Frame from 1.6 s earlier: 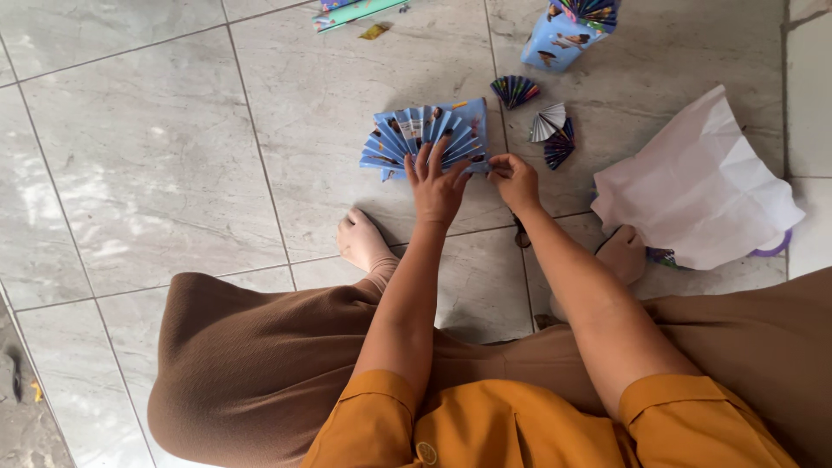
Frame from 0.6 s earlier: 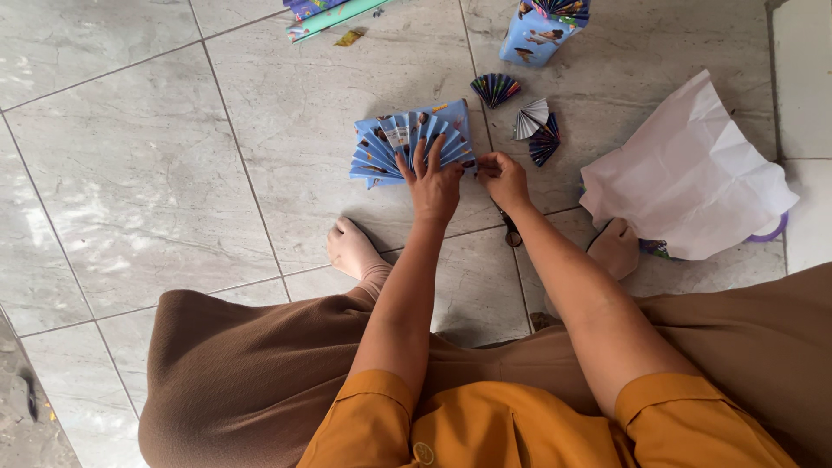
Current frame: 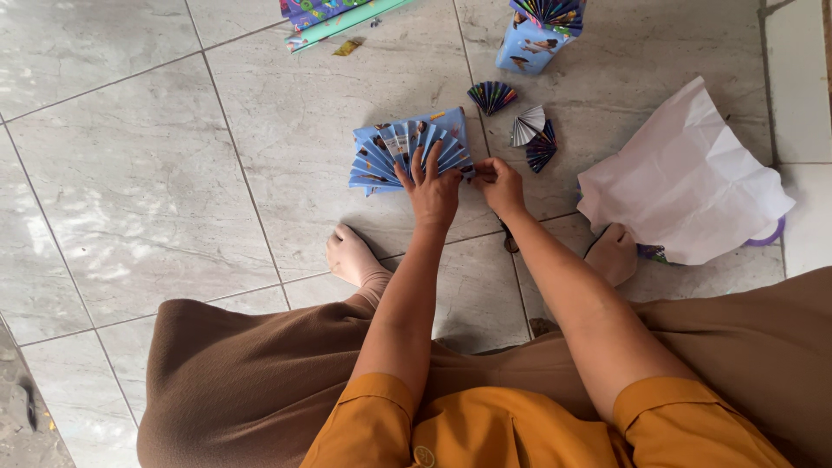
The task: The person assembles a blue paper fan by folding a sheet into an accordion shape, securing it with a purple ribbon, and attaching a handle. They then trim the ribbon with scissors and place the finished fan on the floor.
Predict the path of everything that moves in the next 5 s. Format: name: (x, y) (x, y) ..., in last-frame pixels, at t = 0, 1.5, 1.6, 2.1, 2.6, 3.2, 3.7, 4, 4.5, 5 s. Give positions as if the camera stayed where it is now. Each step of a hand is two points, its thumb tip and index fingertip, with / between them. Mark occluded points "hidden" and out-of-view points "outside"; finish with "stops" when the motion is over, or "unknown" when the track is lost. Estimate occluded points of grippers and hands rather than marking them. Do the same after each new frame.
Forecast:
piece of clear tape: hidden hidden hidden hidden hidden hidden hidden hidden (831, 110) (652, 91)
left hand: (458, 177)/(457, 179) (485, 180)/(481, 159) (511, 168)/(510, 145) outside outside outside outside outside (810, 33)/outside (614, 70)/outside
right hand: (473, 180)/(477, 168) (516, 163)/(522, 156) (550, 149)/(554, 146) outside outside outside outside outside outside (698, 125)/(696, 131)

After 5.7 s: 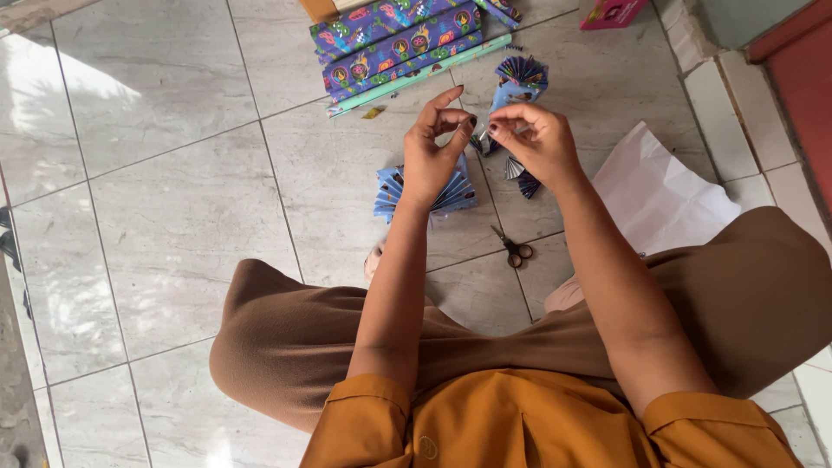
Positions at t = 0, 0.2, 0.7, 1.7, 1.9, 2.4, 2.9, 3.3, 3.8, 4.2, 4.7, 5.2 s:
small black scissors: (512, 248) (512, 248) (512, 248) (507, 250) (508, 251) (523, 227) (559, 178) (542, 181) (537, 183) (542, 183) (546, 193) (512, 258)
piece of clear tape: (480, 124) (483, 124) (475, 145) (478, 167) (479, 167) (477, 164) (492, 169) (506, 172) (512, 174) (515, 174) hidden hidden
left hand: (471, 124)/(459, 90) (470, 126)/(463, 94) (472, 158)/(454, 110) (472, 186)/(453, 134) (479, 186)/(455, 136) (478, 178)/(444, 133) (491, 186)/(473, 134) (501, 188)/(496, 136) (506, 189)/(504, 137) (510, 190)/(504, 136) (493, 191)/(474, 137) (433, 184)/(397, 136)
right hand: (493, 127)/(493, 119) (493, 127)/(490, 118) (515, 172)/(513, 166) (510, 267)/(525, 257) (513, 266)/(525, 258) (528, 240)/(532, 236) (575, 195)/(579, 167) (566, 206)/(575, 183) (567, 203)/(576, 185) (573, 195)/(580, 183) (557, 221)/(577, 206) (520, 273)/(534, 235)

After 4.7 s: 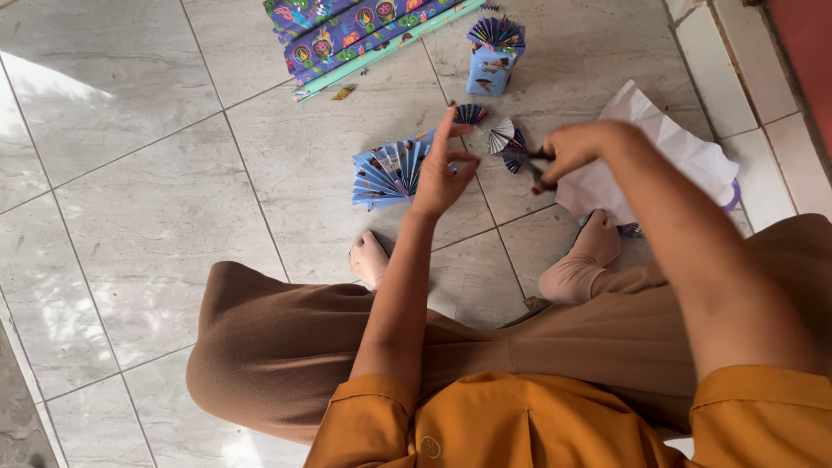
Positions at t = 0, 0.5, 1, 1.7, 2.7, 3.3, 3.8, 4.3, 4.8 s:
small black scissors: (532, 162) (501, 230) stops
left hand: (474, 166)/(450, 108) (410, 161)/(366, 111) (411, 130)/(372, 58) (389, 97)/(377, 11) (397, 116)/(386, 54) (395, 149)/(396, 96) (399, 148)/(397, 98) (401, 148)/(394, 91) (394, 151)/(393, 95)
right hand: (544, 193)/(565, 175) (509, 245)/(522, 205) (490, 151)/(496, 156) (420, 83)/(415, 79) (420, 119)/(420, 117) (424, 140)/(426, 143) stops

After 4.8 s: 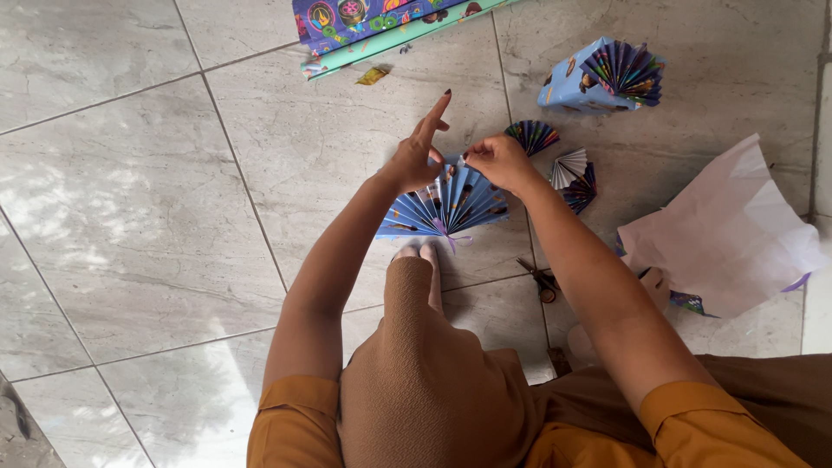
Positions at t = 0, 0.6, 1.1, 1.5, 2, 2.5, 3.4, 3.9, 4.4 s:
left hand: (434, 168)/(448, 95) (437, 161)/(451, 93) (440, 162)/(452, 93) (441, 160)/(452, 93) (441, 162)/(452, 94) (442, 159)/(449, 91) (431, 148)/(439, 98) (425, 161)/(432, 100) (409, 159)/(405, 107)
right hand: (467, 157)/(468, 156) (464, 160)/(468, 157) (462, 170)/(469, 160) (463, 169)/(469, 159) (463, 170)/(474, 142) (465, 158)/(475, 143) (478, 119)/(473, 115) (461, 132)/(463, 129) (463, 142)/(467, 138)

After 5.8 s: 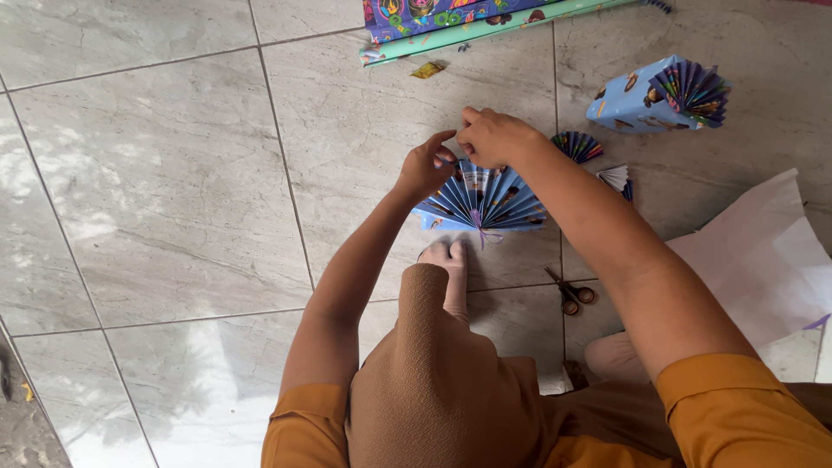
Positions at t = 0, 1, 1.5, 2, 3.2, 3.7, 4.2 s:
blue wrapped gift with large blue paper fan: (480, 195) (480, 195) (480, 195) (480, 195) (509, 115) hidden hidden
left hand: (454, 171)/(454, 133) (451, 168)/(454, 131) (449, 168)/(448, 121) (450, 165)/(448, 118) (409, 166)/(387, 104) outside unknown
right hand: (476, 157)/(474, 154) (474, 165)/(472, 154) (474, 161)/(472, 155) (472, 161)/(469, 152) (602, 158)/(608, 105) unknown

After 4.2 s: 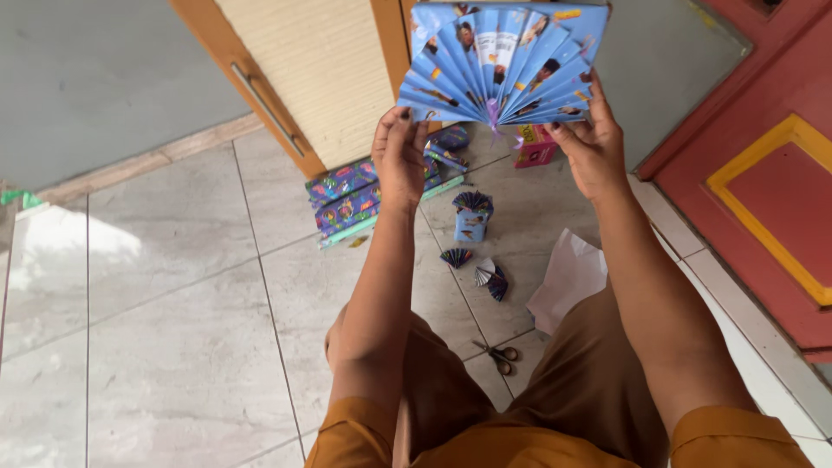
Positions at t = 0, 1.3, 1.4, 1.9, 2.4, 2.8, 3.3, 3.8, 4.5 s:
blue wrapped gift with large blue paper fan: (502, 64) (494, 82) (495, 80) (510, 70) (501, 63) (507, 63) (517, 61) (515, 66) (513, 68)
left hand: (400, 121)/(402, 112) (398, 119)/(416, 125) (396, 117)/(417, 128) (422, 124)/(421, 120) (421, 124)/(415, 117) (426, 127)/(420, 121) (415, 120)/(421, 122) (416, 119)/(425, 125) (429, 131)/(432, 122)
right hand: (552, 126)/(585, 68) (555, 121)/(574, 72) (557, 119)/(575, 73) (574, 114)/(594, 66) (580, 117)/(594, 61) (586, 108)/(598, 63) (594, 104)/(607, 64) (591, 105)/(602, 67) (585, 108)/(594, 70)

